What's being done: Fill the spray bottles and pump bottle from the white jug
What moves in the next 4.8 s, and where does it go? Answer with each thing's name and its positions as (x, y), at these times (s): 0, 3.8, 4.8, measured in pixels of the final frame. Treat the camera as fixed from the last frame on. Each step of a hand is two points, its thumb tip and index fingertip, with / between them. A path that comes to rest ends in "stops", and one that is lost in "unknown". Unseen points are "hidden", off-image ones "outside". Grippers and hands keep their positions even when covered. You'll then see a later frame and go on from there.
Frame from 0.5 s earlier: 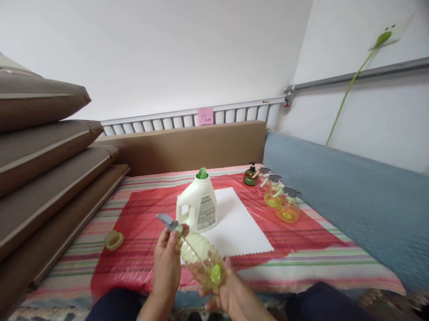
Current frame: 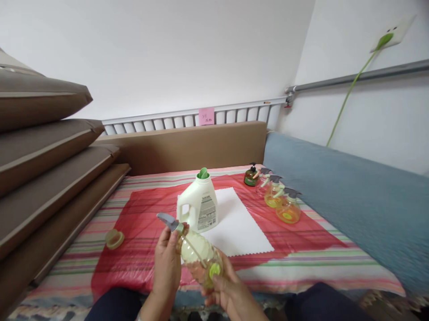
yellow spray bottle: (199, 256) (143, 192) (143, 192)
yellow spray bottle: (288, 210) (296, 202) (210, 272)
grey trigger spray head with tube: (290, 193) (298, 187) (187, 250)
right hand: (217, 268)/(210, 250) (285, 195)/(289, 197) (225, 254)/(218, 238)

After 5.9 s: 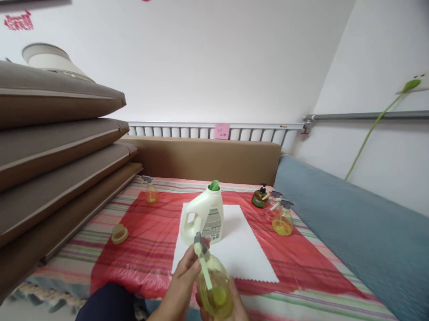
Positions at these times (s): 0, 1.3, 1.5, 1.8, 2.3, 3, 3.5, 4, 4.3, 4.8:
yellow spray bottle: (215, 288) (214, 283) (212, 283) (213, 285) (217, 283) (232, 286) (243, 278) (290, 240) (294, 214) (287, 202)
grey trigger spray head with tube: (200, 248) (201, 237) (194, 238) (180, 227) (170, 215) (167, 230) (168, 232) stops
white jug with green spout: (205, 217) (205, 217) (205, 217) (205, 217) (205, 217) (205, 217) (205, 217) (217, 219) (226, 220) (226, 219)
left hand: (202, 257)/(205, 246) (202, 252)/(202, 241) (199, 251)/(196, 237) (188, 240)/(182, 230) (171, 226)/(166, 221) (170, 238)/(169, 237) (184, 223)/(179, 209) unknown
right hand: (224, 275)/(208, 274) (229, 276)/(210, 269) (228, 278)/(210, 270) (228, 279)/(210, 274) (231, 278)/(214, 274) (243, 283)/(228, 278) (258, 274)/(238, 271) (308, 238)/(291, 232) (310, 207)/(298, 203) (291, 194)/(294, 192)

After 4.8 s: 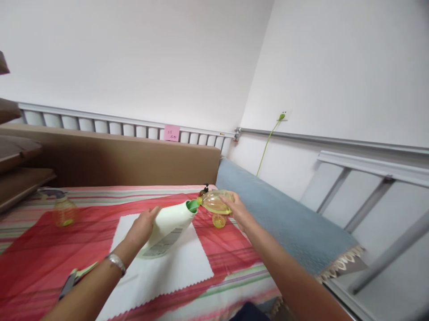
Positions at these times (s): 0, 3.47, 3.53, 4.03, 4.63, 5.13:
yellow spray bottle: (218, 202) hidden hidden (146, 310) (147, 313) (148, 296)
grey trigger spray head with tube: (70, 282) (70, 279) (69, 280) (40, 272) (34, 269) (67, 285)
white jug with green spout: (166, 230) (145, 230) stops
left hand: (152, 223)/(163, 209) (77, 285)/(76, 285) (74, 286)/(72, 288) (71, 275)/(69, 277) (76, 268)/(71, 266) (112, 272)/(110, 265)

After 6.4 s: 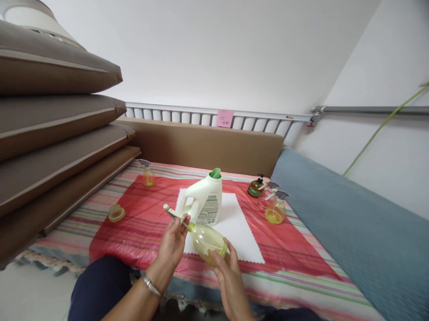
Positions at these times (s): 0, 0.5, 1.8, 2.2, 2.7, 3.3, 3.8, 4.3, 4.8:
yellow spray bottle: (209, 244) (209, 244) (207, 260) (207, 259) (207, 256) (209, 257) (208, 259) (208, 264) (209, 265)
grey trigger spray head with tube: (175, 215) (179, 217) (188, 222) (188, 223) (187, 219) (188, 219) (188, 221) (195, 217) (195, 219)
left hand: (181, 218)/(182, 218) (185, 221)/(187, 219) (192, 228)/(192, 224) (194, 227)/(193, 223) (192, 226)/(192, 224) (194, 227)/(190, 226) (194, 229)/(193, 226) (194, 227)/(199, 227) (197, 232)/(198, 227)
right hand: (217, 249)/(224, 237) (217, 248)/(222, 237) (222, 249)/(198, 262) (218, 258)/(201, 262) (220, 259)/(207, 261) (215, 263)/(216, 249) (226, 252)/(200, 263) (223, 254)/(197, 276) (222, 256)/(195, 270)

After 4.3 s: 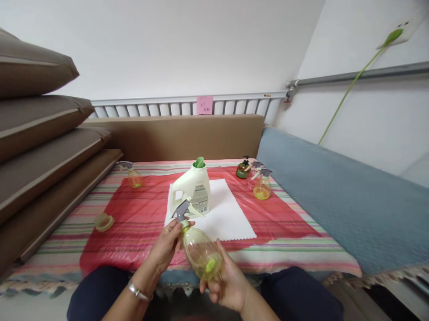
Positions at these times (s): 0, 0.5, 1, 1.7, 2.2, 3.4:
yellow spray bottle: (202, 253) (202, 254) (201, 246) (200, 248) (198, 245) (195, 243)
grey trigger spray head with tube: (182, 211) (182, 213) (175, 210) (173, 209) (171, 211) (169, 209)
left hand: (182, 221)/(188, 220) (185, 226)/(186, 221) (179, 223)/(181, 217) (179, 223)/(181, 216) (177, 222)/(178, 216) (175, 220)/(175, 216)
right hand: (216, 240)/(192, 267) (215, 242)/(190, 261) (218, 242)/(196, 252) (217, 237)/(190, 252) (208, 249)/(199, 243) (206, 249)/(206, 234)

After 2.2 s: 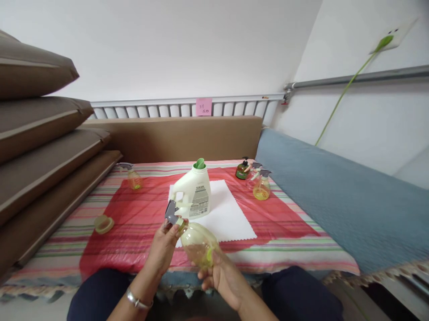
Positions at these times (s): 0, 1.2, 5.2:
yellow spray bottle: (200, 246) (197, 244) (132, 191)
grey trigger spray head with tube: (173, 212) (171, 210) (124, 178)
left hand: (179, 223)/(180, 217) (177, 221)/(177, 217) (200, 200)/(197, 191)
right hand: (211, 250)/(201, 244) (209, 250)/(207, 235) (279, 229)/(278, 224)

